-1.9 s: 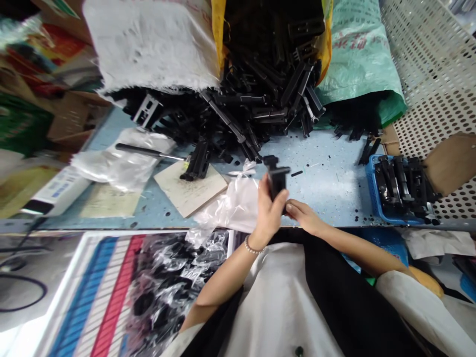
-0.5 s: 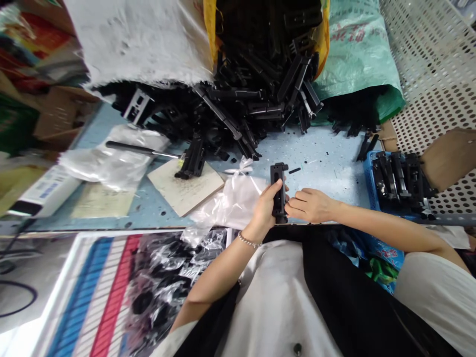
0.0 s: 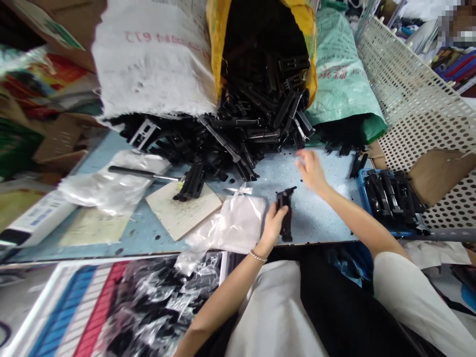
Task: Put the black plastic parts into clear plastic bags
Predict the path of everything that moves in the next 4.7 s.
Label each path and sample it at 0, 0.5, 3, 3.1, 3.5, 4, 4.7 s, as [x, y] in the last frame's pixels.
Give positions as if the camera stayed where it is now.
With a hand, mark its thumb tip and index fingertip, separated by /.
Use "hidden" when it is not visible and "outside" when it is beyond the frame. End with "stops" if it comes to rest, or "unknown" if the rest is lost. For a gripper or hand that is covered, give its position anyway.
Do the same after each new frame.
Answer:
black plastic part: [285, 213] [308, 219] stops
black plastic part: hidden [307, 158] [292, 217] [292, 218] [296, 218] stops
black plastic part: hidden hidden hidden hidden [308, 159] [294, 210] hidden
left hand: [286, 206]/[285, 204] [293, 193]/[289, 184] [283, 207]/[284, 196] [283, 208]/[285, 197] [289, 199]/[286, 190] [297, 204]/[292, 203] unknown
right hand: [296, 160]/[293, 159] [313, 170]/[311, 175] [307, 151]/[306, 150] unknown

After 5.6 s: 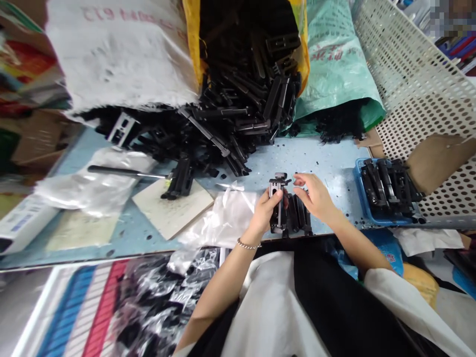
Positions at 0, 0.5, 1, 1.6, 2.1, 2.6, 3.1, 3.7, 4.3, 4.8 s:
black plastic part: [277, 202] [263, 204] [265, 205] [273, 213] stops
black plastic part: hidden hidden hidden [323, 153] [279, 210] [261, 206] [248, 213] [249, 218] [256, 231] [262, 228]
left hand: [284, 190]/[285, 192] [268, 184]/[268, 190] [260, 193]/[254, 186] [280, 194]/[275, 184] [275, 200]/[282, 201] [256, 194]/[266, 199] [241, 202]/[252, 202] [243, 208]/[254, 210] [251, 217]/[269, 223] [234, 234]/[240, 233]
right hand: [289, 195]/[286, 183] [273, 219]/[276, 215] [307, 151]/[309, 153] [322, 172]/[320, 169] [292, 191]/[289, 184] [270, 231]/[274, 227] [289, 220]/[274, 214] [289, 228]/[274, 220] [281, 224]/[277, 220] [273, 245]/[266, 226]

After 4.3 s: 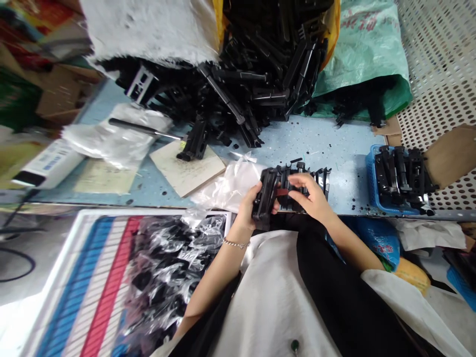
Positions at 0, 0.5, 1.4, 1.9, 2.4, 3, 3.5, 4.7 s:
black plastic part: [323, 182] [323, 182] [323, 182] [323, 182] [323, 182] [323, 182] [323, 182] [329, 190]
black plastic part: [266, 196] [271, 196] [276, 172] [278, 169] [290, 165] [316, 161] [302, 190] hidden
clear plastic bag: hidden [246, 201] [259, 188] [261, 187] [263, 182] [282, 172] [281, 174] hidden
left hand: [262, 182]/[278, 192] [244, 198]/[248, 200] [264, 191]/[261, 188] [271, 185]/[264, 183] [261, 173]/[256, 174] [271, 171]/[277, 162] [277, 187]/[285, 168] unknown
right hand: [291, 191]/[287, 188] [280, 212]/[275, 195] [285, 187]/[276, 188] [290, 187]/[279, 186] [297, 180]/[284, 178] [320, 180]/[308, 178] [311, 187]/[296, 202] [343, 185]/[333, 171]

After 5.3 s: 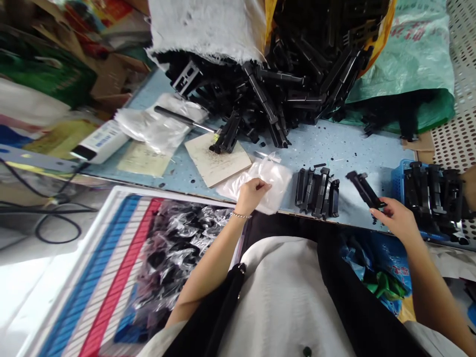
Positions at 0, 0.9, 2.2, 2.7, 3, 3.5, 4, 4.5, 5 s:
black plastic part: [366, 192] [293, 201] hidden hidden hidden hidden hidden hidden hidden
black plastic part: [331, 198] [331, 198] [331, 200] [336, 200] [346, 198] [298, 201] [288, 209] [275, 206] hidden
clear plastic bag: hidden hidden hidden [270, 185] [271, 185] [269, 186] [271, 187] [275, 199] hidden
left hand: [269, 186]/[265, 189] [249, 188]/[260, 185] unknown
right hand: [370, 209]/[374, 202] [301, 205]/[287, 221] [333, 189]/[323, 182] [334, 203]/[343, 201] [348, 206]/[345, 207] [294, 209]/[288, 214] [289, 215]/[283, 220] [274, 226]/[269, 227] [337, 185]/[327, 181]

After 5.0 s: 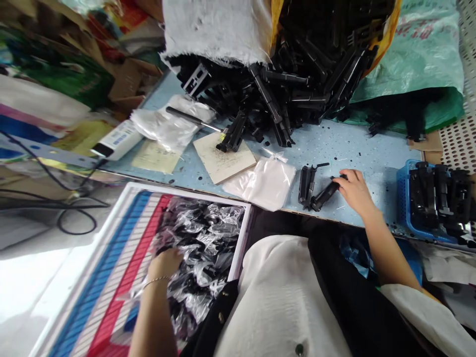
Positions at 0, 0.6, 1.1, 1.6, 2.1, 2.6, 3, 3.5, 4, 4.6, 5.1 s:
black plastic part: [326, 193] [314, 190] [284, 200] [274, 186] [175, 234] hidden hidden hidden hidden hidden hidden
black plastic part: [306, 185] [306, 185] [306, 185] [306, 185] [306, 185] [317, 183] [318, 182] [296, 161] [296, 200] [284, 187] [182, 253]
clear plastic bag: hidden [276, 183] [272, 184] [279, 186] [197, 225] hidden hidden hidden hidden hidden hidden
clear plastic bag: hidden hidden hidden hidden hidden [272, 180] [275, 177] [274, 182] [275, 182] [283, 184] [182, 250]
right hand: [340, 185]/[330, 180] [317, 206]/[313, 209] [292, 209]/[293, 218] [285, 204]/[288, 205] [277, 212]/[266, 212] [325, 175]/[319, 170] [325, 185]/[324, 183] [296, 174]/[296, 176] [300, 207]/[295, 213] [291, 201]/[294, 203] [291, 174]/[289, 167]

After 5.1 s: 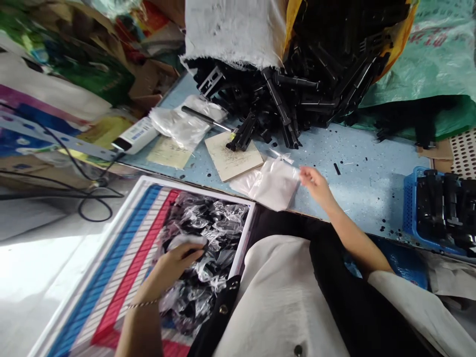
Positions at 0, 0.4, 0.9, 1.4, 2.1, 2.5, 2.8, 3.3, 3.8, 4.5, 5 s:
black plastic part: [289, 133] [292, 137] [313, 177] [330, 178] [344, 190] [362, 177] stops
black plastic part: hidden hidden hidden hidden hidden [307, 149] [319, 178] [305, 173] [318, 192] stops
black plastic part: hidden hidden hidden hidden hidden [343, 132] [343, 132] [343, 132] [323, 144] [311, 167] [319, 191]
right hand: [297, 176]/[296, 169] [296, 140]/[301, 151] [322, 200]/[320, 191] [322, 195]/[320, 201] [328, 108]/[317, 106] [318, 162]/[316, 157] [328, 160]/[328, 161] [315, 186]/[314, 189] [322, 158]/[324, 145] [309, 199]/[309, 191] [331, 122]/[322, 113]

